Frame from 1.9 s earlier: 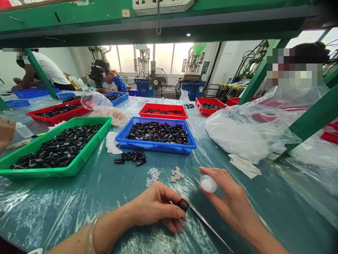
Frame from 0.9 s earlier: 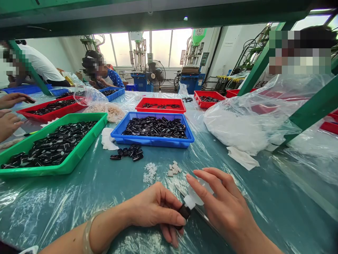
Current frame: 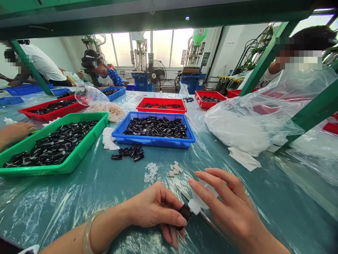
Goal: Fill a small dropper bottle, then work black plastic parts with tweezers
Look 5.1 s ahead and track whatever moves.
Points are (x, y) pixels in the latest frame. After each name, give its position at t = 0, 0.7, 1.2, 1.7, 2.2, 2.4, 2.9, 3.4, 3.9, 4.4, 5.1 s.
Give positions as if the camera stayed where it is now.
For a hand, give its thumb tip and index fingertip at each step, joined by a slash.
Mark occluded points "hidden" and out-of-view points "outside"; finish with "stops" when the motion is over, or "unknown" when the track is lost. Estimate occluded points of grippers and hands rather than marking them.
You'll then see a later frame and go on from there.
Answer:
small translucent dropper bottle: (201, 200) (199, 198) (201, 200) (200, 199) (200, 198) (201, 198) (200, 198) (199, 198) (201, 198) (209, 168) (208, 169)
black plastic shell: (184, 214) (185, 216) (184, 215) (186, 217) (186, 216) (185, 215) (185, 216) (186, 219) (185, 215) (168, 174) (145, 152)
left hand: (189, 223)/(187, 229) (190, 223)/(187, 232) (189, 224)/(186, 231) (191, 226)/(188, 233) (191, 228)/(187, 233) (189, 231)/(188, 232) (191, 232)/(187, 234) (195, 233)/(188, 236) (192, 229)/(186, 232) (179, 183)/(176, 177) (154, 154)/(152, 152)
right hand: (209, 192)/(191, 184) (209, 192)/(191, 183) (209, 190)/(192, 184) (208, 190)/(191, 184) (209, 190)/(192, 182) (210, 191)/(192, 183) (209, 188)/(191, 184) (209, 189)/(190, 185) (212, 186)/(191, 183) (201, 169)/(202, 163) (190, 187)/(184, 184)

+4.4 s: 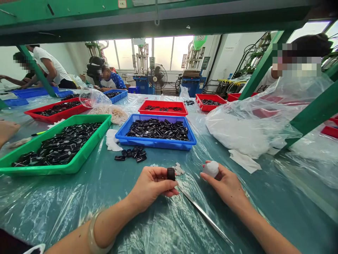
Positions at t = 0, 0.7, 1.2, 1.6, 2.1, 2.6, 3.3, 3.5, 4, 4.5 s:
black plastic shell: (171, 174) (149, 153) (152, 157) (161, 167) (175, 193) (180, 203) (182, 209) (181, 207) stops
small white insert: hidden hidden hidden hidden hidden hidden (186, 196) (185, 198) (180, 202) (181, 202)
left hand: (182, 183)/(179, 178) (158, 155)/(156, 153) (160, 161)/(159, 160) (168, 169)/(168, 175) (179, 201)/(180, 199) (184, 211)/(185, 211) (185, 219)/(192, 210) (185, 217)/(191, 210) (185, 215)/(188, 215) (186, 214)/(188, 216)
right hand: (202, 171)/(203, 165) (192, 187)/(187, 184) (166, 186)/(159, 186) (176, 174)/(173, 178) (176, 173)/(174, 178) (187, 190)/(185, 196) (193, 200)/(187, 200) (192, 203)/(186, 202) (189, 207)/(180, 207) (188, 209)/(178, 206)

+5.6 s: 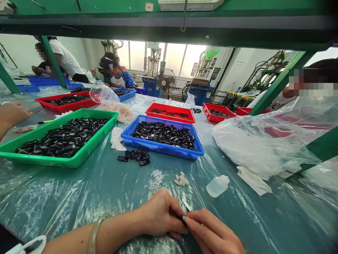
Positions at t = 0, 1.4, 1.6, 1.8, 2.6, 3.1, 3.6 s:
black plastic shell: (183, 221) (161, 174) (164, 177) (165, 181) (185, 216) (184, 215) (183, 213)
small white insert: (184, 218) hidden hidden hidden (187, 212) (186, 209) (185, 207)
left hand: (190, 233)/(190, 234) (170, 170)/(165, 178) (171, 171)/(167, 182) (174, 175)/(171, 186) (191, 224)/(193, 229) (189, 224)/(192, 229) (187, 220)/(186, 228)
right hand: (193, 226)/(183, 225) (167, 206)/(157, 202) (163, 197)/(152, 192) (170, 203)/(165, 210) (191, 214)/(183, 208) stops

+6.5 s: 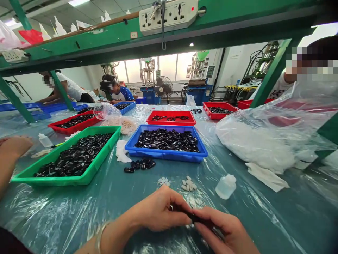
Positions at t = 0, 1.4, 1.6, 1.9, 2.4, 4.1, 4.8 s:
black plastic shell: (192, 218) (187, 209) (188, 208) (191, 213) (197, 230) (199, 228) (195, 227)
metal tweezers: (206, 225) (206, 225) (209, 232) (222, 203) hidden hidden (246, 201)
small white insert: hidden hidden hidden (191, 212) (199, 230) (201, 224) hidden
left hand: (192, 220)/(197, 219) (192, 195)/(194, 207) (195, 206)/(194, 207) (200, 224)/(200, 216) (206, 245)/(210, 235) (205, 242)/(206, 245) (205, 231)/(206, 236)

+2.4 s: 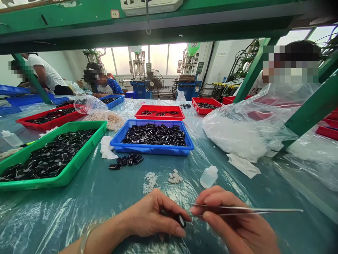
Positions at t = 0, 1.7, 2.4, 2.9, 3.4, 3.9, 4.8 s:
black plastic shell: (180, 221) (182, 218) (178, 219) (182, 232) (183, 235) (184, 238) (184, 240)
metal tweezers: (247, 210) (233, 234) (230, 194) (211, 193) (208, 195) (206, 197) (204, 198)
left hand: (187, 234)/(192, 223) (187, 231)/(187, 234) (186, 222)/(188, 225) (190, 225)/(189, 238) (190, 227)/(187, 241) (194, 231)/(188, 246) (194, 230)/(189, 247)
right hand: (205, 210)/(205, 209) (198, 218)/(199, 218) (201, 194)/(194, 198) (194, 194)/(199, 201) (193, 192)/(195, 212) (192, 193)/(192, 204) (191, 196)/(191, 209)

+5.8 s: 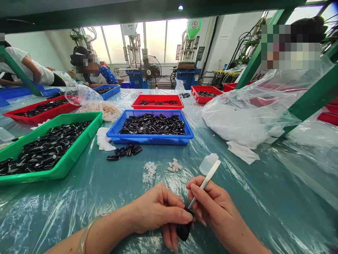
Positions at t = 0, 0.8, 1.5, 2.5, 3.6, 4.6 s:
left hand: (195, 216)/(188, 229) (194, 216)/(185, 230) (193, 215)/(188, 229) (194, 215)/(185, 229) (194, 218)/(187, 230) (195, 248)/(202, 231)
right hand: (190, 182)/(189, 192) (187, 185)/(188, 196) (191, 183)/(191, 196) (191, 183)/(192, 194) (188, 186)/(190, 201) (194, 187)/(209, 204)

